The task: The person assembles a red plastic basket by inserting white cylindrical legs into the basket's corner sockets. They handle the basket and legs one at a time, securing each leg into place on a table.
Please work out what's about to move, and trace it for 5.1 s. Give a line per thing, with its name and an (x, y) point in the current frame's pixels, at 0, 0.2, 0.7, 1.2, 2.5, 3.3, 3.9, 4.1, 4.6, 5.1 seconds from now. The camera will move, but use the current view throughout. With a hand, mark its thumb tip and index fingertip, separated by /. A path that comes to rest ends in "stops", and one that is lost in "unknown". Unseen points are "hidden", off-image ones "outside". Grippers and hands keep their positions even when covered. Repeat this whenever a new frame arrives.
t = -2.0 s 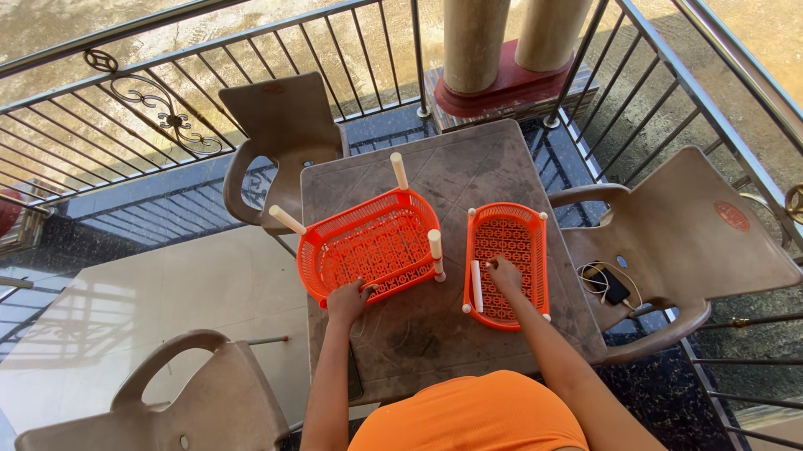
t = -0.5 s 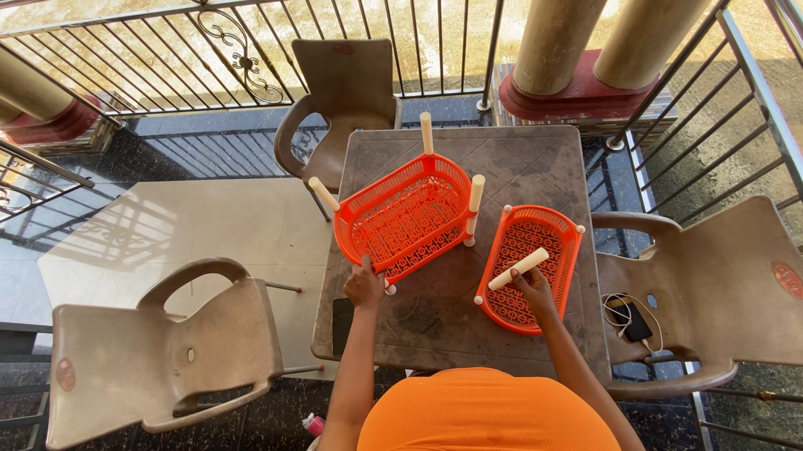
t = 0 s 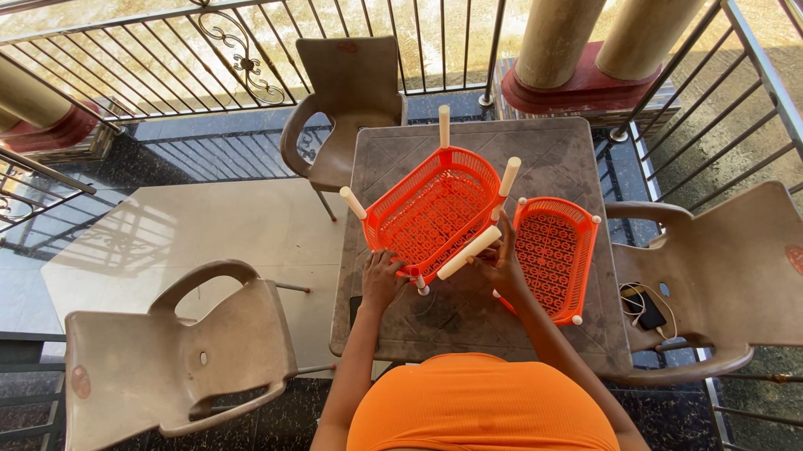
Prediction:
white cylindrical leg: (469, 253) (444, 254) (420, 257) (411, 259) (410, 260) (414, 261) (439, 249) (453, 263) (443, 272) (443, 272)
left hand: (409, 278)/(403, 265) (412, 278)/(404, 264) (414, 275)/(413, 259) (415, 274)/(414, 257) (418, 278)/(417, 264) (418, 279)/(417, 264) (406, 250)/(405, 242) (397, 231)/(403, 229) (421, 239)/(424, 235) (422, 242)/(425, 237)
right hand: (470, 258)/(496, 217) (448, 257)/(455, 225) (425, 261)/(420, 235) (412, 265)/(406, 245) (410, 264)/(412, 248) (417, 266)/(411, 247) (446, 242)/(449, 228) (468, 225)/(454, 223) (447, 232)/(425, 234) (451, 233)/(426, 233)

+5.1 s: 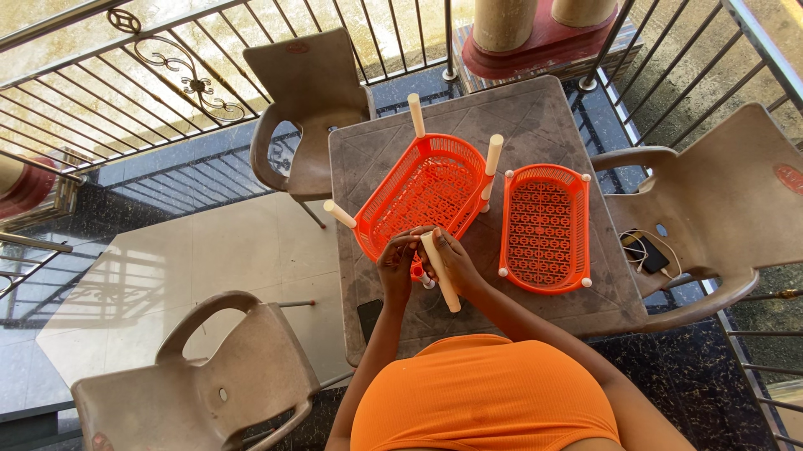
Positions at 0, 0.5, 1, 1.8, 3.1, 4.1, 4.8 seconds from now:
white cylindrical leg: (440, 271) (442, 270) (437, 262) (422, 250) (415, 263) (413, 244) (406, 245)
left hand: (413, 244)/(415, 237) (415, 247)/(417, 240) (420, 248)/(423, 240) (407, 267)/(410, 258) (414, 278)/(414, 264) (413, 256)/(411, 248) (413, 258)/(408, 253)
right hand: (440, 229)/(415, 234) (437, 240)/(418, 237) (434, 249)/(428, 235) (414, 255)/(416, 241) (418, 263)/(404, 249) (420, 241)/(410, 227) (408, 253)/(402, 226)

